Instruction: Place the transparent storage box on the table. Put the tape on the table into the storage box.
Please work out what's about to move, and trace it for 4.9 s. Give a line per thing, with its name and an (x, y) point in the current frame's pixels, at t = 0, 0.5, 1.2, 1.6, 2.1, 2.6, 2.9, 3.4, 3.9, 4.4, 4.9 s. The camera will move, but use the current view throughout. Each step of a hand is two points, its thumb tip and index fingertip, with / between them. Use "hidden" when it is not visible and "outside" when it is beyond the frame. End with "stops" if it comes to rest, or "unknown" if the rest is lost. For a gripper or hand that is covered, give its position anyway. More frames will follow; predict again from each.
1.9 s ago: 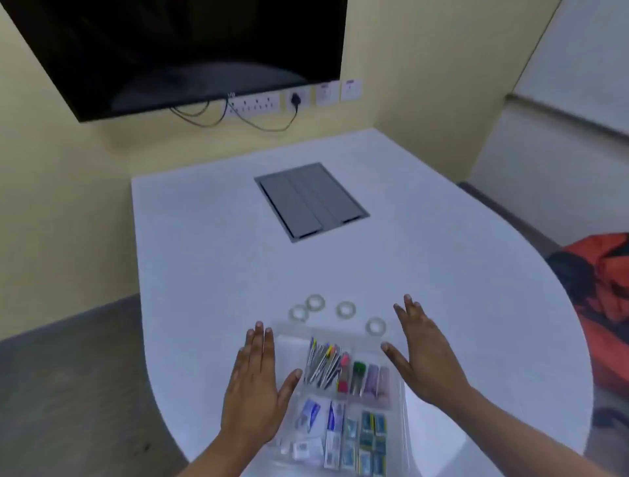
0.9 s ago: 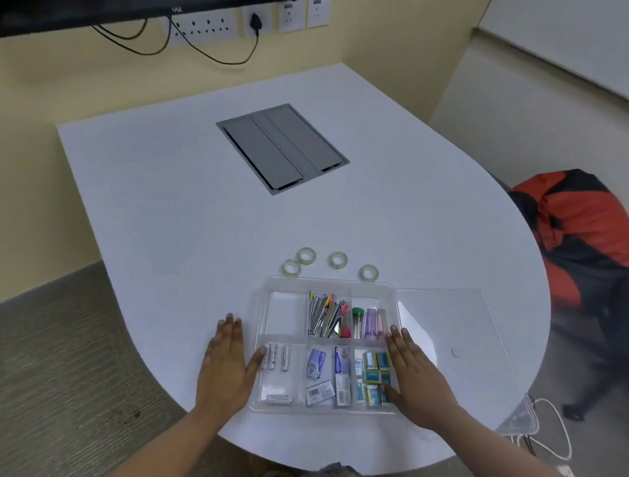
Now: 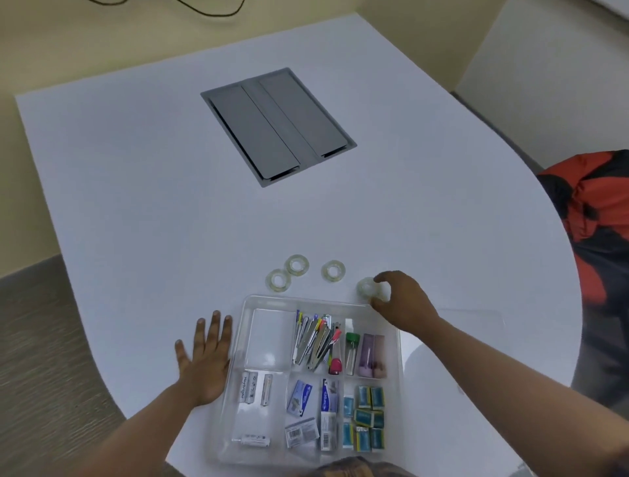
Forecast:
clear tape roll: (369, 288) (365, 281) (277, 333) (271, 351) (276, 346) stops
clear tape roll: (333, 270) (333, 270) (333, 270) (333, 270) (333, 270) (333, 270) (331, 267) (270, 315) (265, 330) (266, 314) (266, 314)
left hand: (233, 357)/(222, 318) (240, 357)/(222, 317) (240, 356)/(223, 317) (240, 354)/(223, 317) (236, 354)/(223, 317) (237, 356)/(223, 318) (237, 356)/(221, 318) (239, 356)/(223, 316) (240, 354)/(223, 317) (234, 348)/(223, 316) (277, 272)/(264, 258)
right hand: (371, 300)/(375, 285) (360, 289)/(374, 272) (288, 342)/(279, 334) (292, 353)/(286, 352) (292, 310)/(286, 297) (338, 286)/(325, 260) (329, 276)/(326, 256) (278, 337)/(274, 326) (282, 352)/(277, 339) (323, 328)/(343, 290) (319, 313)/(340, 275)

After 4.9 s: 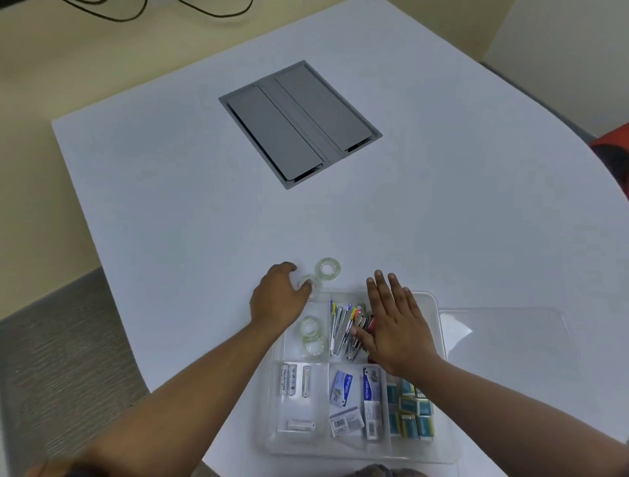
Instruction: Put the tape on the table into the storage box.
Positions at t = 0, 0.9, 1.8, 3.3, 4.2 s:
clear tape roll: (308, 283) (301, 272) (310, 334) stops
clear tape roll: (327, 269) (327, 269) (327, 269) (313, 323) (312, 318)
left hand: (308, 280)/(293, 265) (313, 278)/(296, 266) (317, 306)/(301, 284) (313, 343)/(313, 331) (272, 351)/(258, 321)
right hand: (355, 322)/(374, 279) (358, 329)/(371, 286) (358, 329)/(371, 287) (359, 328)/(371, 286) (331, 334)/(325, 321)

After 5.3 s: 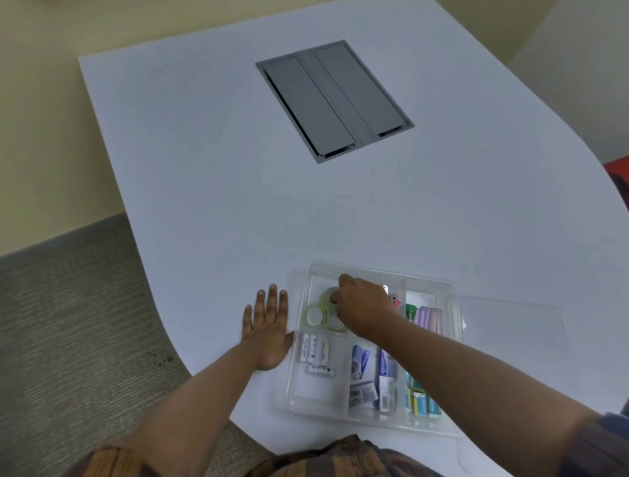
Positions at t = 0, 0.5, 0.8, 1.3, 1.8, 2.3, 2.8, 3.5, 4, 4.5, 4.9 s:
clear tape roll: (330, 298) (327, 291) (326, 293) (322, 289) stops
right hand: (347, 306)/(337, 302) (347, 301)/(337, 298) (341, 298)/(334, 300) (341, 293)/(335, 298) (340, 294)/(333, 301) (342, 291)/(337, 289) (336, 305)/(328, 290) (333, 310)/(338, 303) (335, 311)/(335, 309) (373, 332)/(370, 314) (488, 375)/(483, 358)

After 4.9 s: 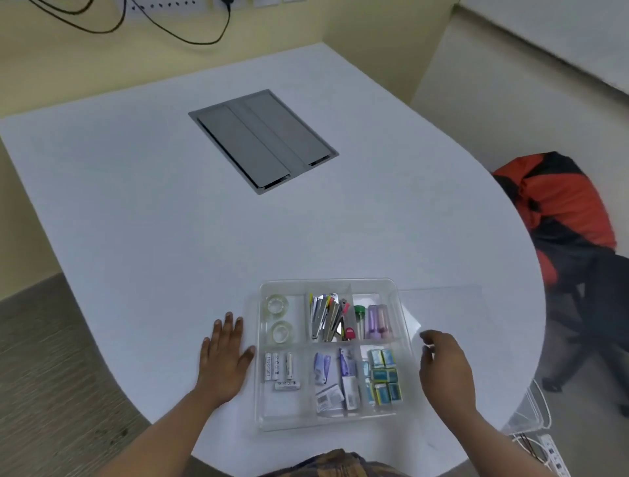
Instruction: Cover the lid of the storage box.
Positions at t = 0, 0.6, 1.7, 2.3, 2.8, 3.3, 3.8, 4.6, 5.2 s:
transparent compartment storage box: (332, 352) (332, 352) (332, 352) (332, 352) (332, 352) (357, 321) stops
transparent box lid: (458, 352) (468, 334) (348, 237) (332, 297) (338, 349) (353, 316) stops
left hand: (250, 344)/(233, 316) (344, 321)/(340, 288) (223, 246)/(223, 228) (239, 330)/(253, 349) (277, 394)/(255, 359) (292, 356)/(293, 321) (294, 361)/(296, 277) (298, 365)/(295, 283) (298, 325)/(295, 251)
right hand: (429, 351)/(423, 338) (436, 365)/(443, 361) (460, 207)/(463, 187) (403, 312)/(419, 285) (413, 362)/(416, 334) (417, 332)/(414, 314) (398, 353)/(404, 278) (402, 376)/(402, 285) (382, 320)/(406, 260)

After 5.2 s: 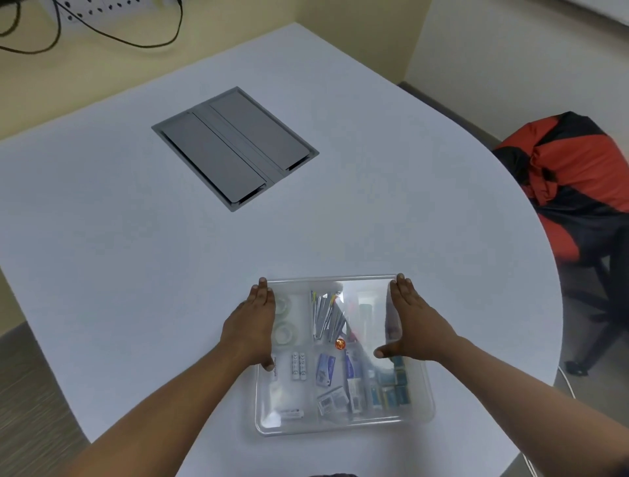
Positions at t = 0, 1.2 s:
transparent compartment storage box: (341, 354) (338, 379)
left hand: (277, 364)/(268, 280) (305, 440)/(265, 376)
right hand: (370, 351)/(395, 276) (380, 427)/(414, 371)

